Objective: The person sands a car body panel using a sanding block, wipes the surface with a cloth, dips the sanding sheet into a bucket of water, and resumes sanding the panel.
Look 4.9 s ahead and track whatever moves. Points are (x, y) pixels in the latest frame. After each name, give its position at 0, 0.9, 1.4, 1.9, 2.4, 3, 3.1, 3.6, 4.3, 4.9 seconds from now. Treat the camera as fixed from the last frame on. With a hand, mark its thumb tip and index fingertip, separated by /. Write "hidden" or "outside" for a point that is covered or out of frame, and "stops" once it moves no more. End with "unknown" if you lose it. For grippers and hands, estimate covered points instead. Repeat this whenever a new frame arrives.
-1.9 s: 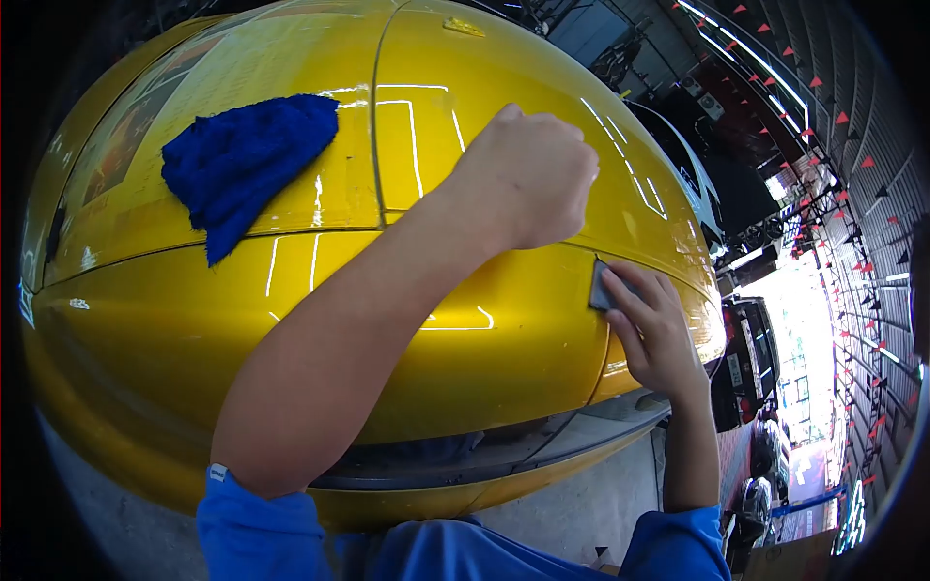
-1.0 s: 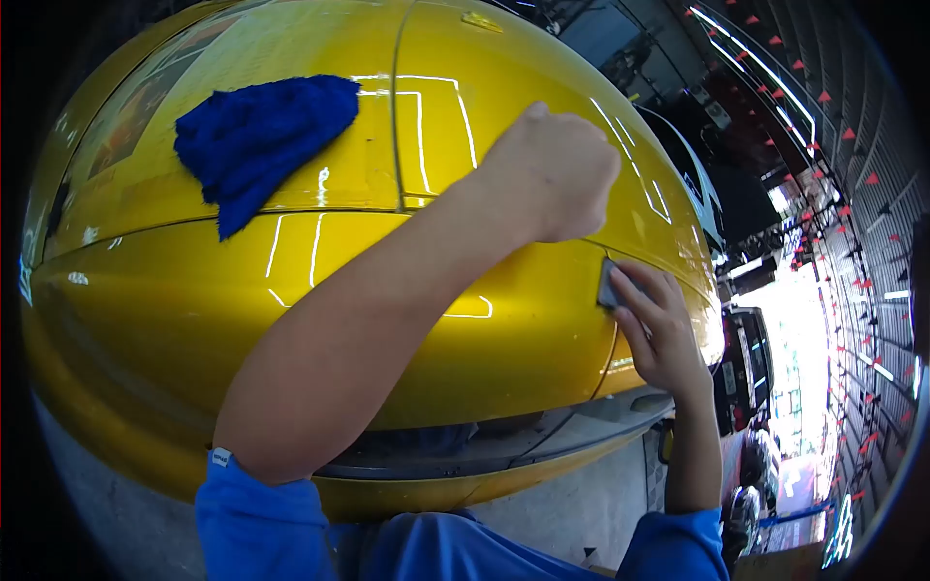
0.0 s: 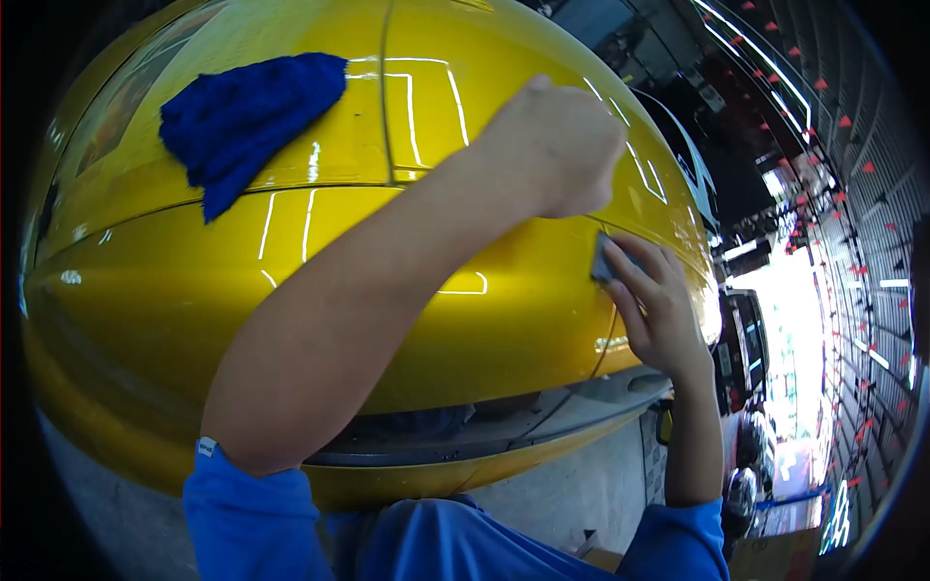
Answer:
blue microfiber cloth: (244, 123) (244, 123) (244, 123) (244, 123) (244, 123) (285, 134) (331, 209) (442, 257) (605, 293) (444, 479)
dark gray sandpaper-wrapped sanding block: (604, 257) (610, 262) (609, 242) (719, 380) (668, 387) (664, 390) (666, 390) (665, 389) (666, 393) (659, 399)
left hand: (599, 154)/(573, 157) (596, 151)/(566, 153) (599, 149)/(570, 153) (592, 153)/(583, 149) (562, 87)/(560, 84) (317, 22)/(241, 52) (373, 107)/(300, 118) (480, 216)/(456, 211) (619, 301)/(619, 290) (556, 363)/(448, 258)
right hand: (614, 284)/(608, 248) (621, 290)/(615, 253) (621, 274)/(616, 238) (747, 390)/(727, 339) (686, 393)/(683, 370) (672, 403)/(667, 379) stops

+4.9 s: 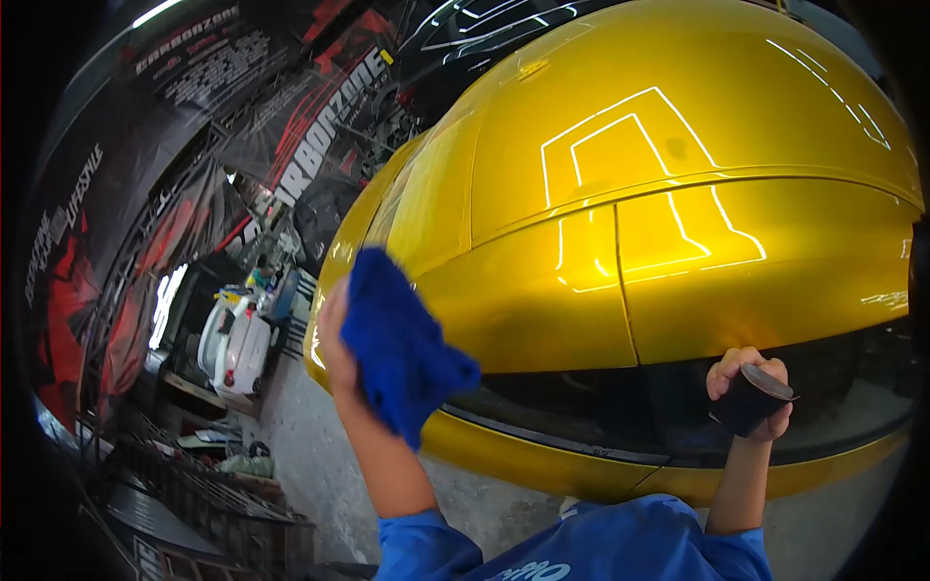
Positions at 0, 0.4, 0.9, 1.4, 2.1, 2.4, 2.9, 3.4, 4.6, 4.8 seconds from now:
blue microfiber cloth: (398, 349) (472, 324) (465, 340) (458, 339) (452, 344) (455, 344) (461, 342) (462, 348) (484, 332) (489, 332)
left hand: (364, 290)/(382, 275) (495, 292)/(469, 263) (463, 291)/(441, 274) (468, 290)/(445, 271) (469, 288)/(449, 270) (473, 285)/(448, 269) (475, 275)/(452, 259) (476, 284)/(450, 265) (462, 296)/(451, 282) (433, 305)/(432, 301)
right hand: (791, 417)/(758, 366) (792, 421)/(766, 369) (788, 409)/(766, 383) (792, 404)/(766, 379) (792, 407)/(766, 367) (797, 401)/(767, 360) (795, 377)/(775, 355) (791, 372)/(773, 356) (794, 407)/(763, 360) (794, 406)/(761, 356)

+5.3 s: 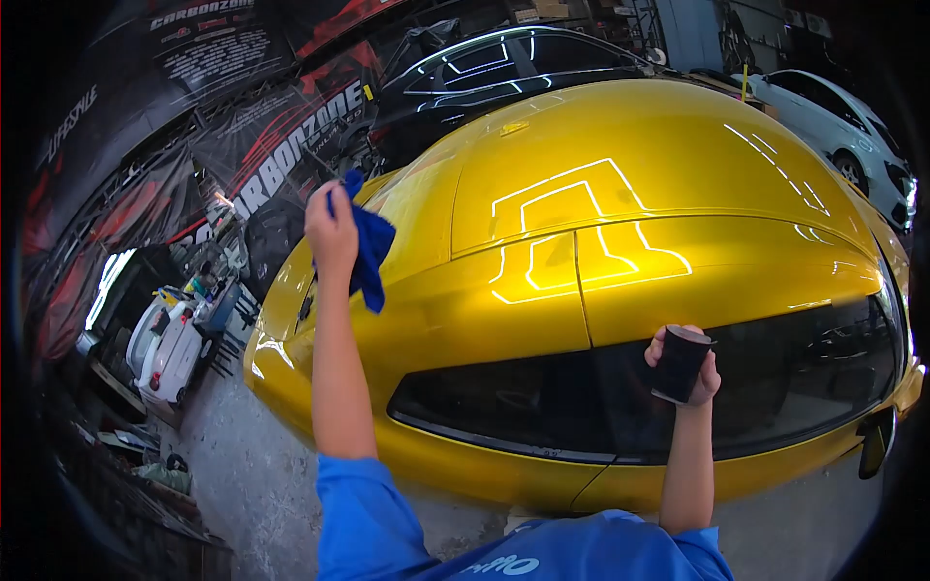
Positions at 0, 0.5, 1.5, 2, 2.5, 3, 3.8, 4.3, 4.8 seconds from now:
blue microfiber cloth: (365, 244) (387, 266) stops
dark gray sandpaper-wrapped sanding block: (679, 363) (632, 461) (598, 518) (572, 504) (570, 490) (568, 490) (562, 509) (542, 549) (459, 539)
left hand: (344, 194)/(334, 187) (595, 476)/(604, 439) (567, 510)/(580, 497) (563, 507)/(567, 490) (575, 498)/(574, 479) (574, 498)/(574, 473) (567, 509)/(572, 485) (508, 580)/(552, 539) (453, 528)/(469, 522)
right hand: (718, 361)/(679, 327) (672, 467)/(639, 444) (626, 518)/(585, 514) (608, 507)/(565, 497) (607, 496)/(567, 481) (601, 502)/(564, 485) (601, 528)/(569, 504) (536, 568)/(549, 543) outside

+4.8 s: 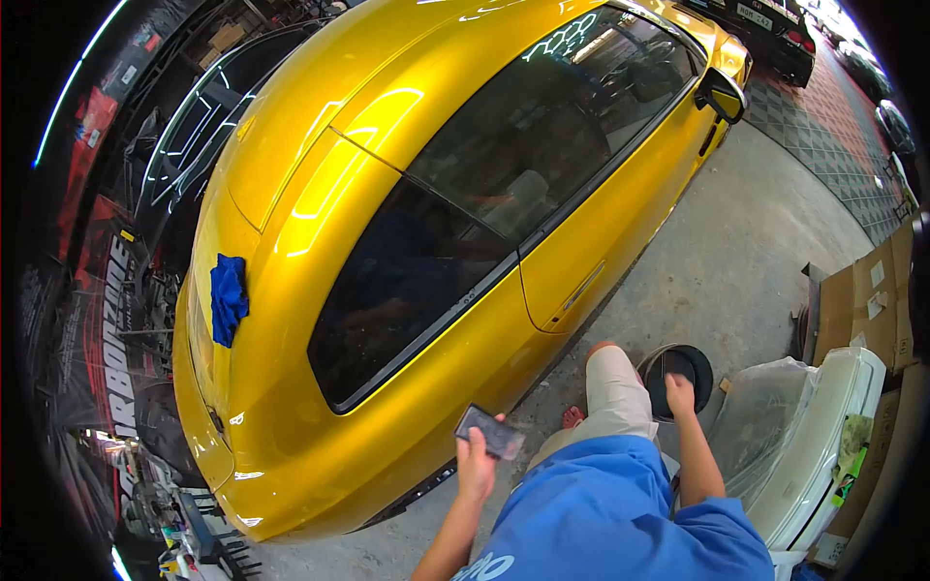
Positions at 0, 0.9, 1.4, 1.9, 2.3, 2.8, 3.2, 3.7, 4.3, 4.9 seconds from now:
dark gray sandpaper-wrapped sanding block: (490, 433) (458, 478) (483, 440) (516, 384) (549, 325) (513, 244) (516, 239) (533, 275) (533, 290) (553, 264)
left hand: (473, 428)/(478, 414) (479, 466)/(469, 464) (493, 436)/(484, 437) (510, 415)/(503, 420) (554, 325)/(544, 322) (526, 242)/(501, 219) (519, 264)/(488, 244) (512, 266)/(492, 254) (504, 287)/(492, 278) (537, 289)/(558, 303)
right hand: (665, 380)/(665, 385) (647, 446)/(648, 452) (645, 406)/(644, 413) (661, 380)/(665, 377) (645, 283)/(644, 284) (516, 295)/(500, 232) (541, 256)/(519, 264) (540, 291)/(527, 290) (539, 290)/(521, 284) (563, 256)/(553, 285)

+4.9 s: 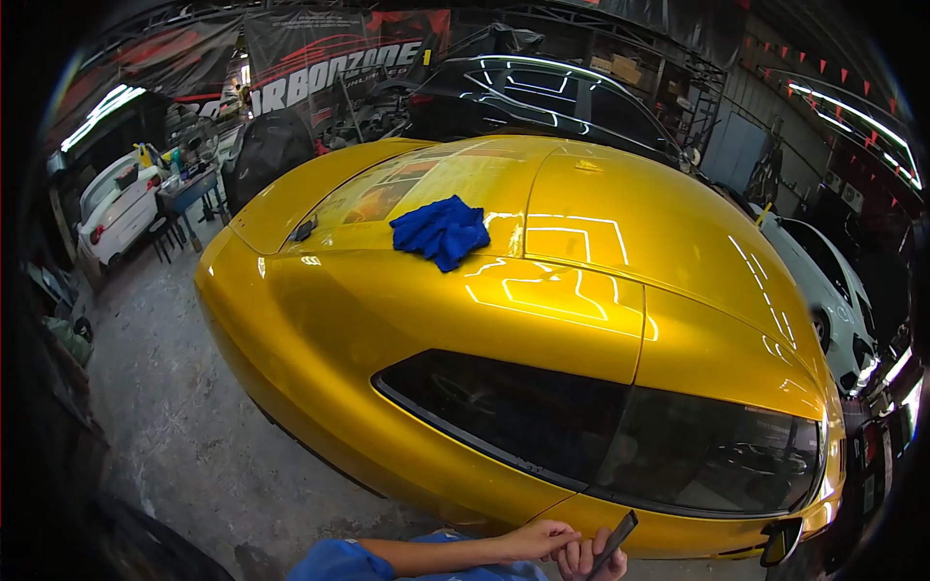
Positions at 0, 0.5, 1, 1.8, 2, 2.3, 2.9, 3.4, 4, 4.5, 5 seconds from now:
dark gray sandpaper-wrapped sanding block: (612, 543) (601, 538) (597, 537) (598, 541) (604, 537) (600, 542) (588, 546) (587, 541) (593, 533) (589, 538) (566, 538)
left hand: (576, 530)/(570, 549) (584, 517)/(571, 545) (581, 519)/(570, 541) (584, 528)/(572, 538) (582, 528)/(566, 539) (579, 533)/(563, 545) (574, 530)/(562, 546) (572, 528)/(558, 544) (572, 527)/(562, 544) (570, 534)/(563, 544) (545, 538)/(548, 540)
right hand: (620, 546)/(596, 551) (604, 542)/(592, 536) (601, 542)/(589, 535) (607, 548)/(589, 541) (610, 544)/(593, 535) (608, 550)/(593, 538) (592, 555)/(582, 543) (593, 546)/(583, 536) (594, 538)/(585, 530) (592, 539)/(582, 532) (569, 539)/(560, 527)

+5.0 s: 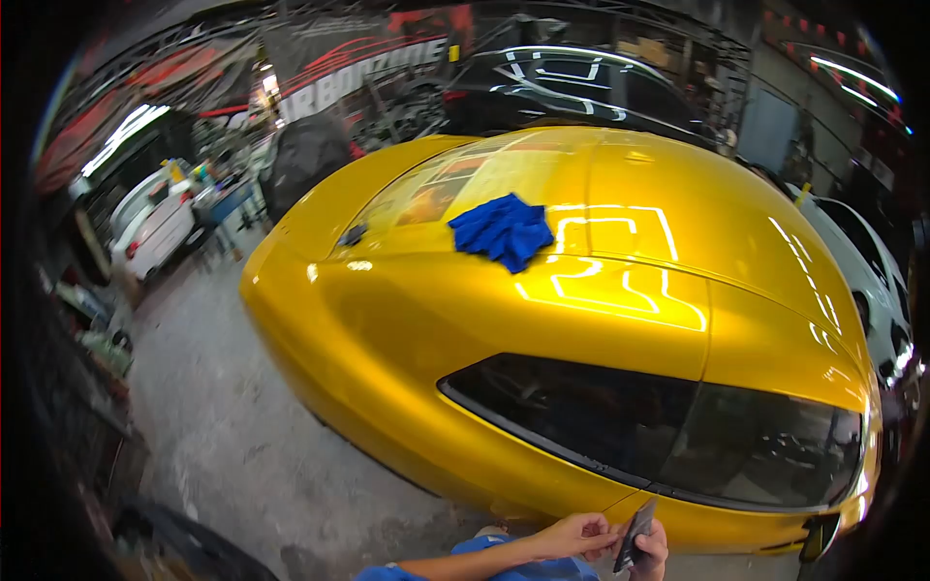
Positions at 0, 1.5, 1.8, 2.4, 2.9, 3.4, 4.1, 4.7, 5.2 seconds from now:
dark gray sandpaper-wrapped sanding block: (635, 536) outside outside (188, 528) (161, 433) (185, 467) outside (474, 190) (510, 218)
left hand: (614, 536)/(615, 538) outside outside (267, 538)/(287, 538) (216, 453)/(226, 461) (249, 501)/(256, 498) (369, 576)/(386, 578) (473, 214)/(468, 204) (546, 294)/(550, 282)
right hand: (638, 536)/(629, 525) outside outside (209, 544)/(208, 531) (173, 452)/(174, 439) (197, 485)/(199, 472) outside/(374, 580) (474, 557)/(484, 551) (489, 534)/(500, 529)

